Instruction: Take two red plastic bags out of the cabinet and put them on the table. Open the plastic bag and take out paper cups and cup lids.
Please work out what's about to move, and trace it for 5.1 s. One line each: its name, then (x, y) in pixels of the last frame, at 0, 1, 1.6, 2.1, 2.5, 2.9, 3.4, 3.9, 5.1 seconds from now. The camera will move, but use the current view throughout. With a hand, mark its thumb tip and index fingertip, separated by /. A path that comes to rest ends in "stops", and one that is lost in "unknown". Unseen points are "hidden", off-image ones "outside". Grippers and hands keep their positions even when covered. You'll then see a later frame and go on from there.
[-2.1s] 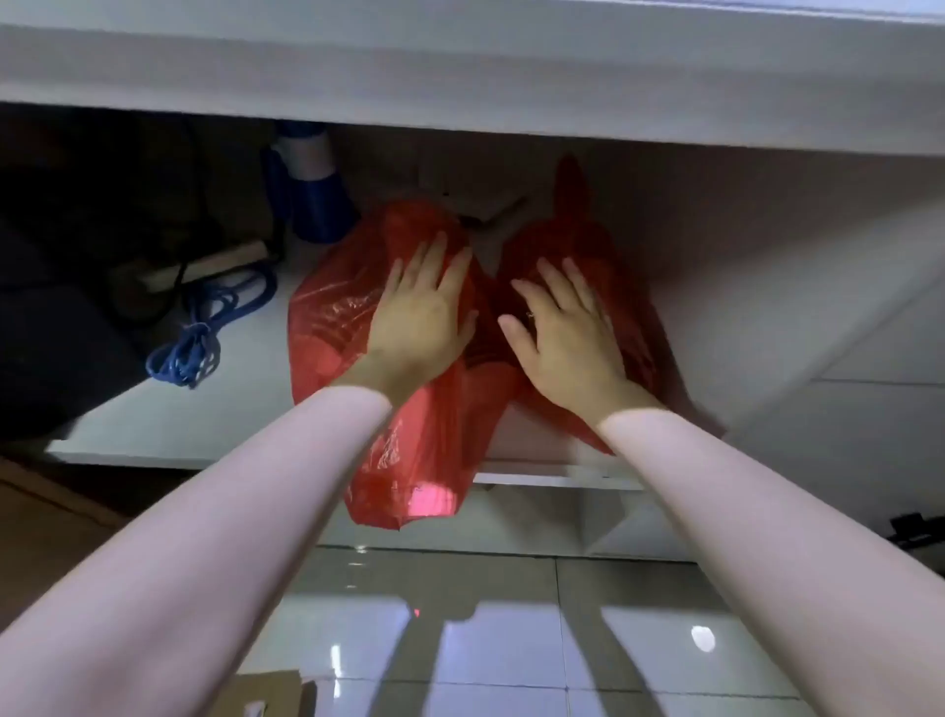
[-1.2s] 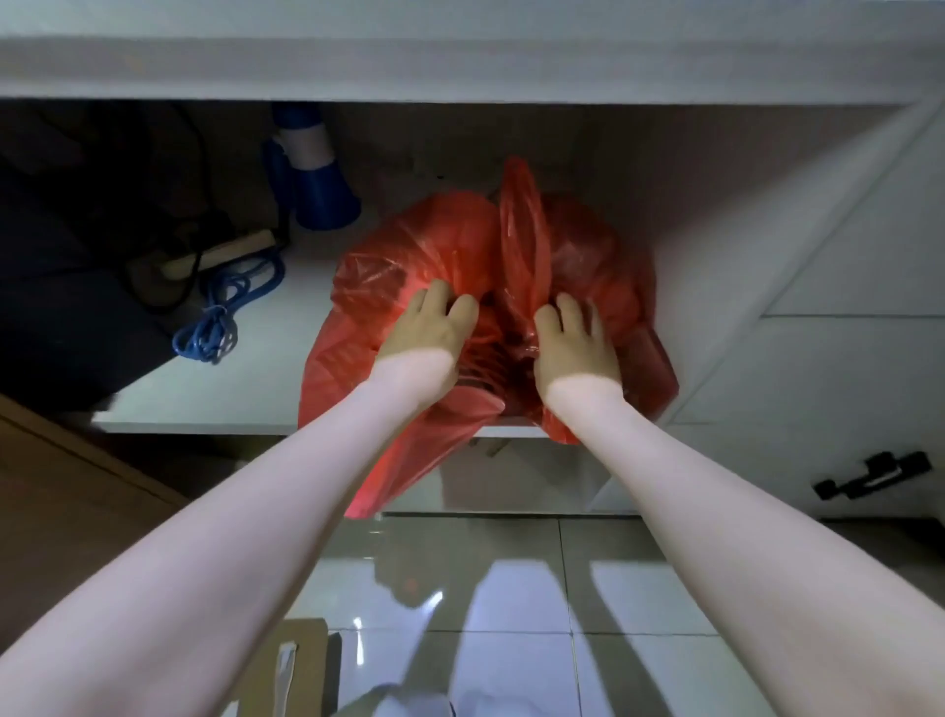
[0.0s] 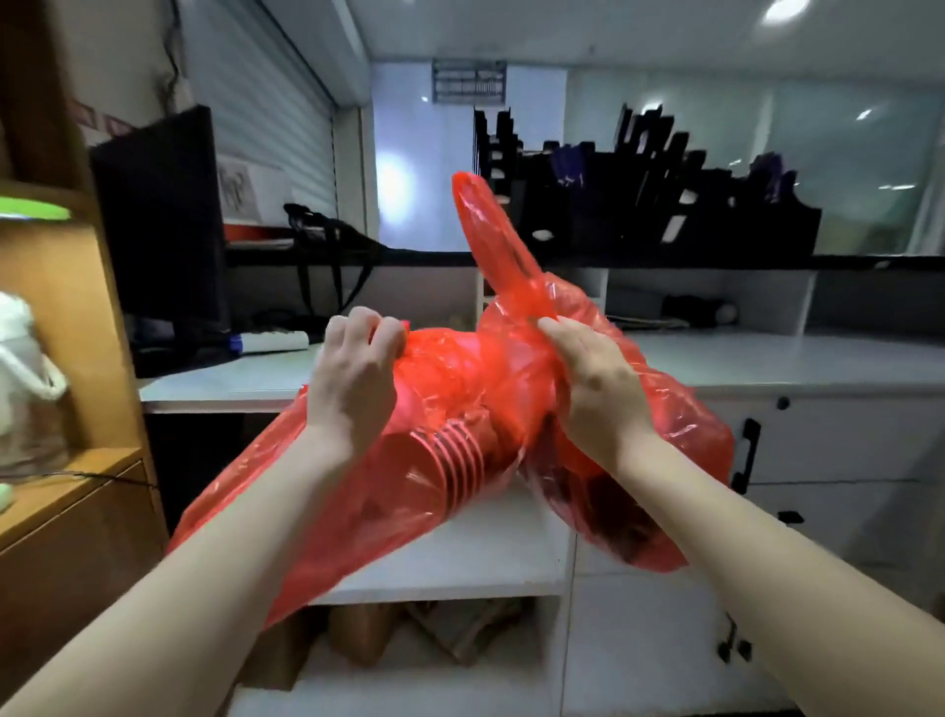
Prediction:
red plastic bag of cups: (376, 466) (469, 275) (489, 309) (496, 327) stops
red plastic bag of lids: (620, 436) (599, 247) (614, 293) (642, 267) (675, 274) (709, 261) (724, 253) (724, 255) (745, 240)
stack of black ribbed paper cups: (447, 466) (515, 276) (530, 300) (541, 316) (548, 328) stops
left hand: (369, 353)/(387, 348) (482, 213)/(490, 213) (556, 298)/(559, 279) (608, 273)/(599, 256) (621, 285)/(620, 285) (599, 266)/(602, 270) (684, 286)/(666, 279) (613, 287)/(627, 269) (697, 287)/(691, 273)
right hand: (564, 368)/(544, 323) (580, 242)/(562, 211) (598, 280)/(594, 256) (630, 273)/(623, 258) (642, 295)/(641, 292) (741, 269)/(729, 268) (706, 282)/(687, 279) (761, 284)/(749, 273) (755, 316)/(744, 310)

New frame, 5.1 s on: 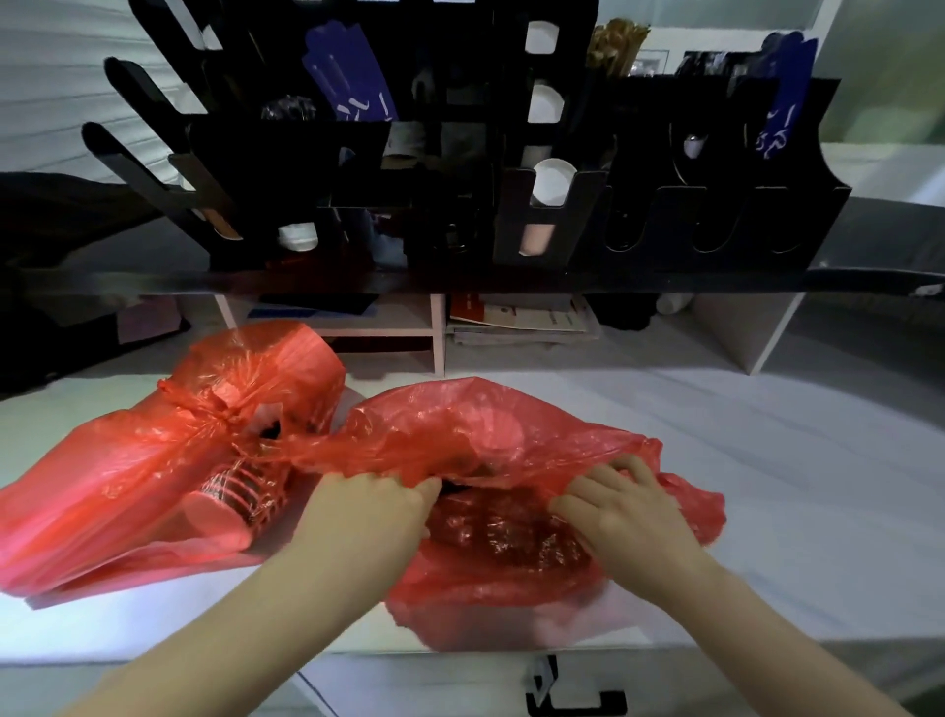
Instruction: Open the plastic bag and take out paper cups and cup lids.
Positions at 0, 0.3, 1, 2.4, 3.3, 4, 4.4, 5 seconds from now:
red plastic bag of cups: (170, 473) (170, 473) (170, 473) (163, 443) (192, 470) (181, 443) (199, 458) (201, 455)
red plastic bag of lids: (502, 503) (489, 497) (508, 468) (74, 371) stops
left hand: (443, 512)/(455, 456) (458, 476)/(476, 482) (463, 511)/(446, 411) (216, 431)/(212, 428) (99, 445)/(101, 426) (96, 425)/(106, 395) (140, 482)/(156, 492) (104, 510)/(119, 463)
right hand: (587, 515)/(564, 510) (512, 492)/(500, 430) (599, 501)/(570, 434) (222, 397)/(230, 394) (276, 392)/(273, 374) (198, 435)/(187, 404) (230, 416)/(261, 430) (251, 420)/(222, 394)

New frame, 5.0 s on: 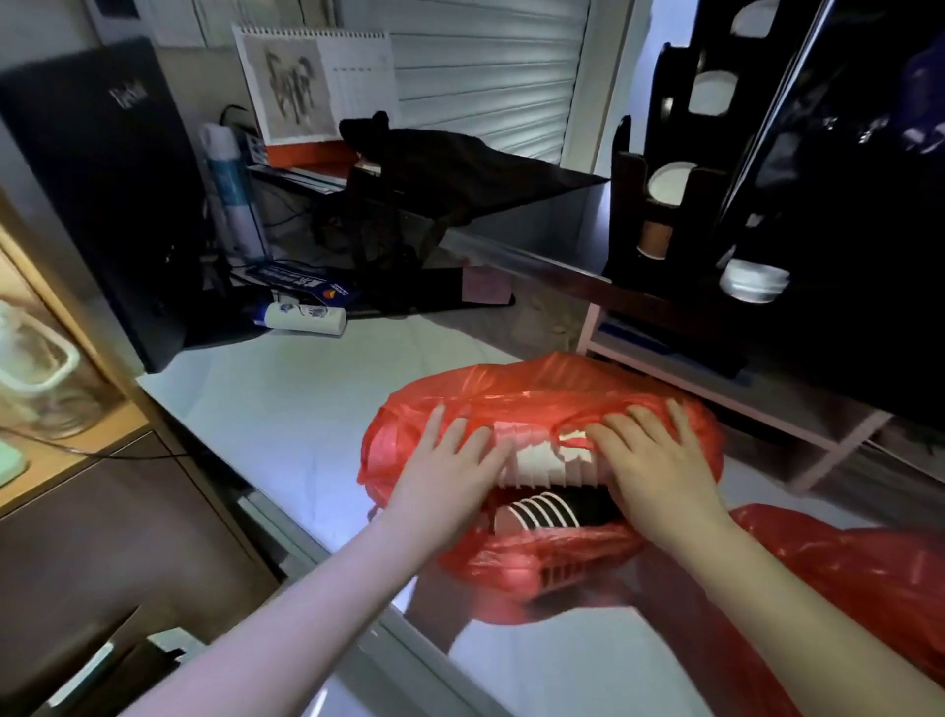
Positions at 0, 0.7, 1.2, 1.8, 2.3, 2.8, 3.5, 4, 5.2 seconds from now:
red plastic bag of cups: (532, 466) (523, 509) (512, 516) (518, 515) (513, 496) (506, 490) (518, 476) (516, 463) (635, 437)
stack of white paper cups: (543, 458) (543, 458) (543, 458) (551, 467) (528, 426) (525, 422) (592, 429) (690, 366) outside
left hand: (469, 497)/(490, 456) (426, 457)/(440, 406) (434, 489)/(439, 417) (451, 479)/(435, 413) (402, 450)/(410, 402) (404, 447)/(401, 402) (430, 436)/(421, 380) (469, 437)/(446, 354) outside
right hand: (615, 474)/(600, 433) (677, 546)/(655, 463) (689, 540)/(686, 516) (659, 476)/(676, 450) (613, 465)/(633, 417) (636, 486)/(641, 445) (721, 447)/(726, 444) (840, 459)/(817, 447) outside

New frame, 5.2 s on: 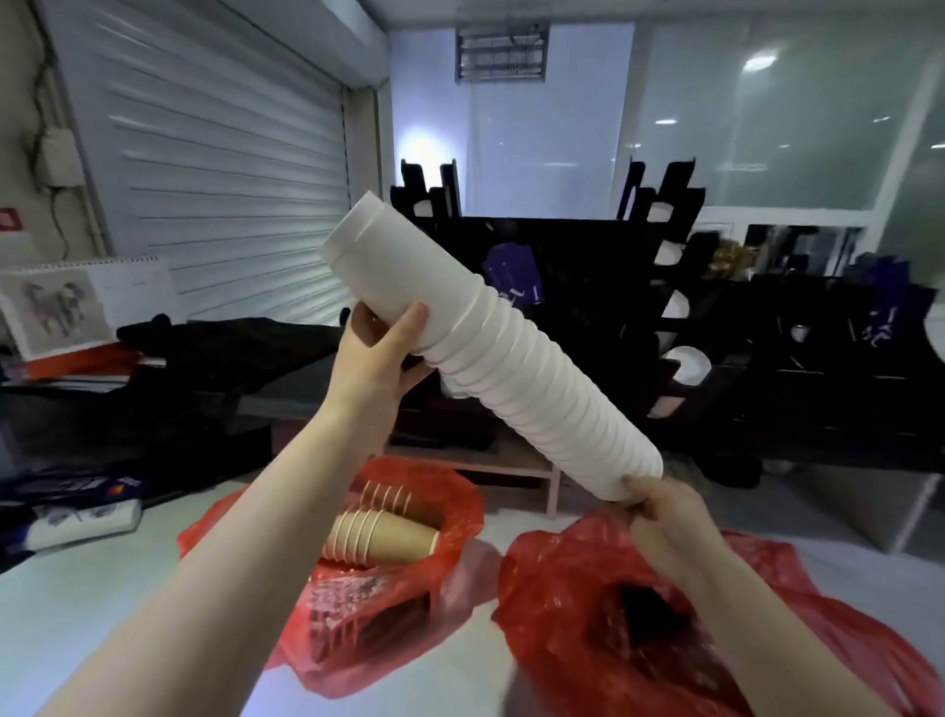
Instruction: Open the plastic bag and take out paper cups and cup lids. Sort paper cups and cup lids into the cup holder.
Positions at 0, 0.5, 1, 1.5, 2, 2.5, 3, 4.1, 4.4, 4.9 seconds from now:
red plastic bag of cups: (369, 577) (369, 577) (369, 577) (369, 577) (369, 577) (369, 577) (369, 577) (325, 546) (329, 563) (309, 584)
stack of white paper cups: (495, 352) (634, 151) (693, 171) (721, 203) (747, 250) (742, 265) (493, 352) stops
stack of tan paper cups: (376, 538) (376, 538) (376, 538) (376, 538) (376, 538) (376, 538) (376, 538) (376, 538) (376, 538) (347, 529)
left hand: (426, 306)/(412, 282) (586, 44)/(555, 49) (770, 51)/(685, 30) (799, 123)/(740, 84) (784, 241)/(741, 178) (764, 274)/(722, 223) (599, 364)/(596, 322) (265, 510)/(281, 501) (302, 540)/(306, 485) (296, 541)/(311, 492)
right hand: (622, 479)/(611, 461) (751, 324)/(746, 312) (734, 335)/(740, 332) (721, 325)/(726, 353) (725, 347)/(716, 356) (740, 373)/(724, 369) (670, 422)/(653, 421) (419, 544)/(417, 520) (417, 563)/(428, 521) (405, 582)/(418, 540)

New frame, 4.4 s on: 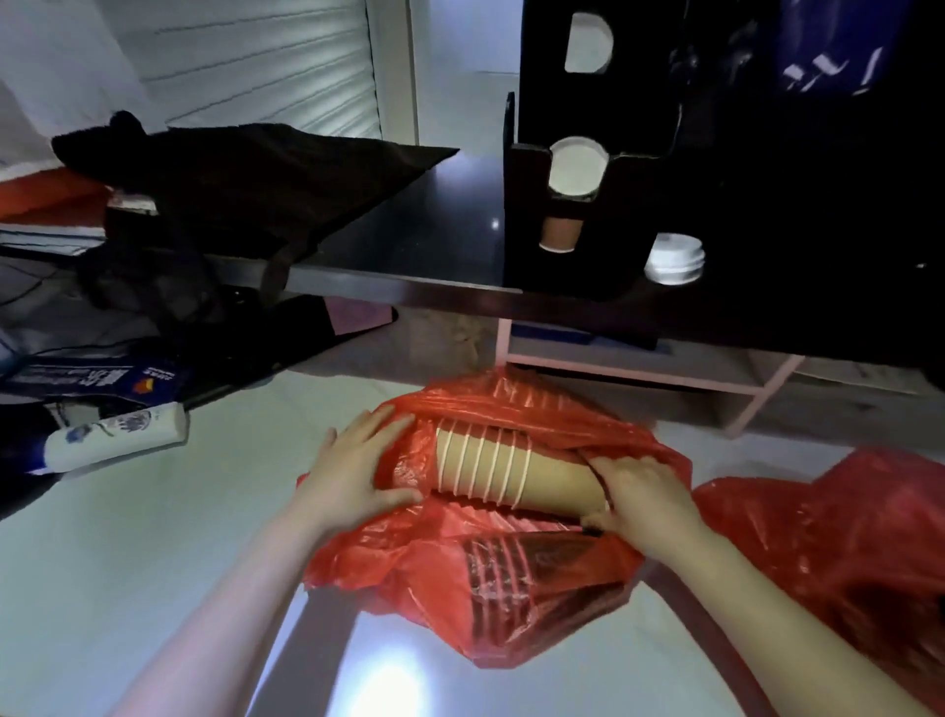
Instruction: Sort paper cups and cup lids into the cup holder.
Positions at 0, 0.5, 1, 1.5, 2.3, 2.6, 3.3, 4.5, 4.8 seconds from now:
red plastic bag of cups: (480, 540) (458, 557) (455, 562) (439, 546) stops
stack of tan paper cups: (517, 473) (515, 502) (537, 471) (595, 295) outside outside outside outside outside
left hand: (425, 492)/(412, 408) (408, 482)/(413, 410) (384, 439)/(398, 387) (471, 319)/(423, 161) outside outside (562, 3)/outside (540, 35)/outside (419, 240)/(440, 152)
right hand: (577, 515)/(581, 455) (586, 561)/(591, 497) (642, 549)/(631, 486) (781, 350)/(743, 312) unknown

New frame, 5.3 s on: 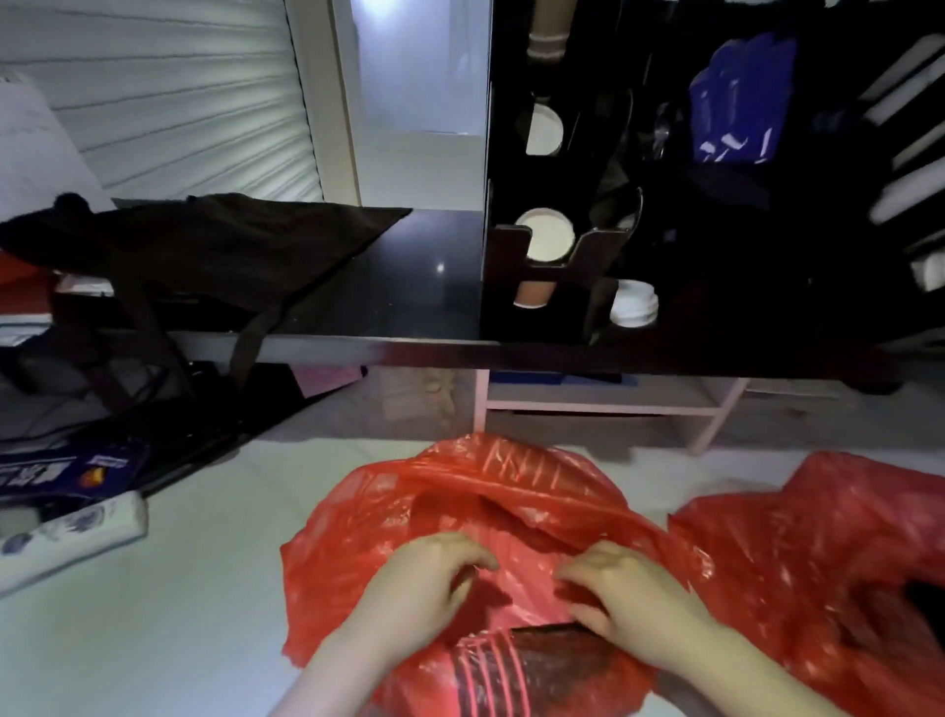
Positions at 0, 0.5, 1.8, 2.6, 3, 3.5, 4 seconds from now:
red plastic bag of cups: (495, 577) (489, 639) (546, 425) (546, 425) (546, 425) (530, 521) (512, 572)
stack of black ribbed paper cups: (532, 673) outside (706, 90) (544, 104) (544, 116) stops
left hand: (470, 569)/(503, 559) (472, 623)/(493, 614) (482, 90)/(465, 48) (551, 176)/(477, 54) (551, 127)/(467, 22) (488, 424)/(515, 435) (479, 526)/(510, 462)
right hand: (559, 598)/(540, 562) outside/(548, 664) (796, 121)/(903, 32) (555, 131)/(541, 18) (544, 137)/outside (651, 528)/(632, 532) (596, 604)/(574, 539)

